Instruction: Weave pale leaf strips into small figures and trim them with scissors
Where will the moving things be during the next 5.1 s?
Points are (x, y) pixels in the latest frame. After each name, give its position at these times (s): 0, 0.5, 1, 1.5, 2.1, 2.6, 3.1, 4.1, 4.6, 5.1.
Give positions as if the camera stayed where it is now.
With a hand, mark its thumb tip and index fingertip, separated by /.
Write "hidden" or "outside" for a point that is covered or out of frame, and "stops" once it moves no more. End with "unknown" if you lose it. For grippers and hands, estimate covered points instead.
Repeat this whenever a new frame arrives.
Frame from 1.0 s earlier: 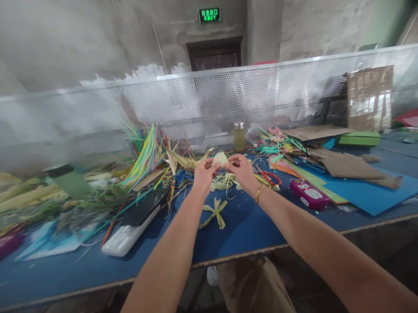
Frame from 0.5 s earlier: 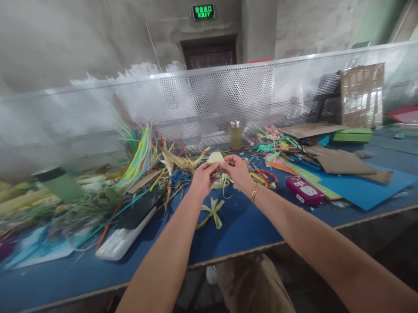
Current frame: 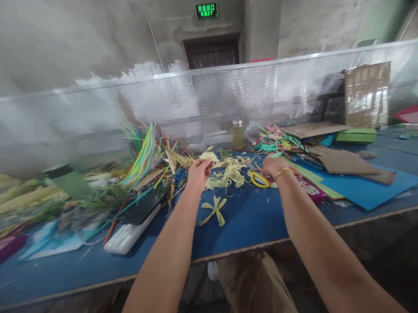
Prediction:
pale leaf strip: (209, 156) (207, 157) (204, 156) (203, 157) (203, 157) (195, 154) (195, 153) (204, 155) stops
scissors with yellow and red handles: (260, 177) (260, 177) (257, 178) (255, 171) (253, 162) (227, 172) stops
left hand: (214, 159)/(208, 162) (212, 159)/(206, 162) (209, 158)/(205, 161) (209, 158)/(203, 161) (207, 158)/(202, 161) (199, 155)/(194, 156) (196, 154)/(191, 156) (208, 156)/(204, 159) stops

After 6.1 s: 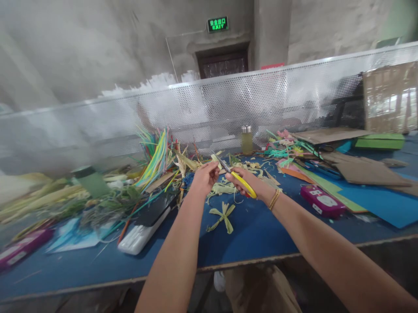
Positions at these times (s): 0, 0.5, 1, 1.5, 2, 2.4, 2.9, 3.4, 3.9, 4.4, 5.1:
pale leaf strip: (216, 160) (216, 159) (227, 163) (234, 167) (231, 165) (235, 167) (235, 170) (234, 170) (234, 170) (228, 164) (204, 154)
scissors with yellow and red handles: (236, 177) (236, 176) (241, 168) (242, 172) (246, 163) (249, 163) (244, 167) (244, 166) (245, 165) (246, 162) (234, 179)
left hand: (220, 162)/(216, 165) (219, 162)/(216, 164) (230, 166)/(225, 168) (222, 157)/(228, 166) (230, 165)/(226, 166) (235, 171)/(232, 170) (238, 175)/(234, 176) (238, 176)/(233, 178) (238, 177)/(236, 179) (233, 171)/(228, 171) (211, 158)/(206, 159)
right hand: (224, 180)/(228, 177) (225, 179)/(231, 177) (231, 170)/(236, 164) (238, 171)/(237, 159) (235, 166)/(241, 157) (239, 165)/(245, 157) (235, 170)/(240, 160) (234, 170)/(239, 160) (234, 170)/(240, 159) (236, 164)/(241, 158) (225, 182)/(228, 174)

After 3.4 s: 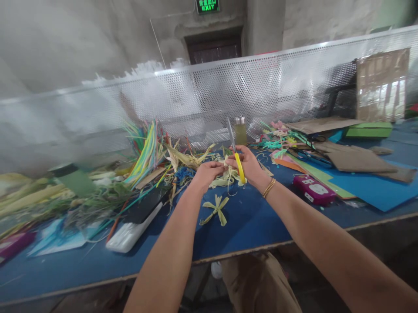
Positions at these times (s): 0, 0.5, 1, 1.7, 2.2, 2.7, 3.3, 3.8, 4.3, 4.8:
pale leaf strip: (226, 162) (226, 162) (220, 156) (194, 147) (196, 147) (195, 146) (195, 146) (215, 152) (227, 159) (229, 159)
scissors with yellow and red handles: (237, 157) (237, 157) (239, 153) (225, 170) (224, 170) (224, 169) (226, 168) (247, 172) (236, 157) (239, 156)
left hand: (230, 168)/(226, 170) (231, 170)/(228, 171) (225, 163)/(221, 163) (201, 150)/(197, 152) (202, 151)/(200, 153) (202, 151)/(199, 153) (202, 151)/(199, 153) (220, 159)/(216, 160) (230, 169)/(226, 169) (231, 167)/(228, 166)
right hand: (226, 162)/(232, 151) (226, 162)/(233, 151) (228, 156)/(234, 149) (218, 175)/(221, 166) (217, 174)/(220, 166) (217, 175)/(219, 166) (219, 171)/(222, 167) (247, 172)/(250, 166) (225, 163)/(232, 154) (227, 161)/(233, 153)

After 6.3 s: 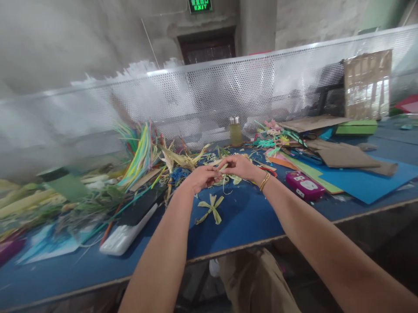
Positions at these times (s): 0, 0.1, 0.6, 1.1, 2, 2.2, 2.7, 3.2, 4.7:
left hand: (223, 176)/(220, 176) (224, 175)/(220, 175) (224, 168)/(222, 168) (220, 165)/(220, 166) (222, 167)/(220, 168) (223, 166)/(220, 168) (221, 168)/(219, 168) (219, 168)/(217, 166) (218, 166)/(217, 169)
right hand: (220, 173)/(218, 170) (221, 171)/(220, 170) (221, 164)/(224, 166) stops

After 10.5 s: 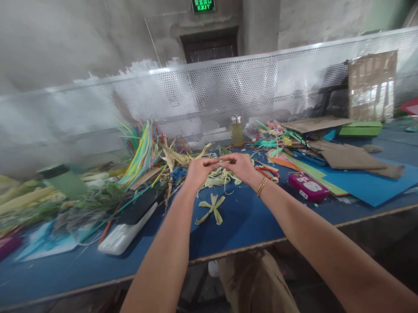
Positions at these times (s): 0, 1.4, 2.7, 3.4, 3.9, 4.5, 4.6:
left hand: (221, 167)/(220, 163) (221, 164)/(218, 167) (219, 165)/(218, 167) (216, 165)/(214, 167) (213, 164)/(211, 165) (217, 165)/(216, 166) (216, 165)/(216, 166)
right hand: (220, 165)/(219, 161) (220, 163)/(217, 164) (220, 163)/(222, 160) (242, 147)/(241, 149) (250, 166)/(251, 167) (219, 165)/(220, 162) (219, 165)/(220, 162)

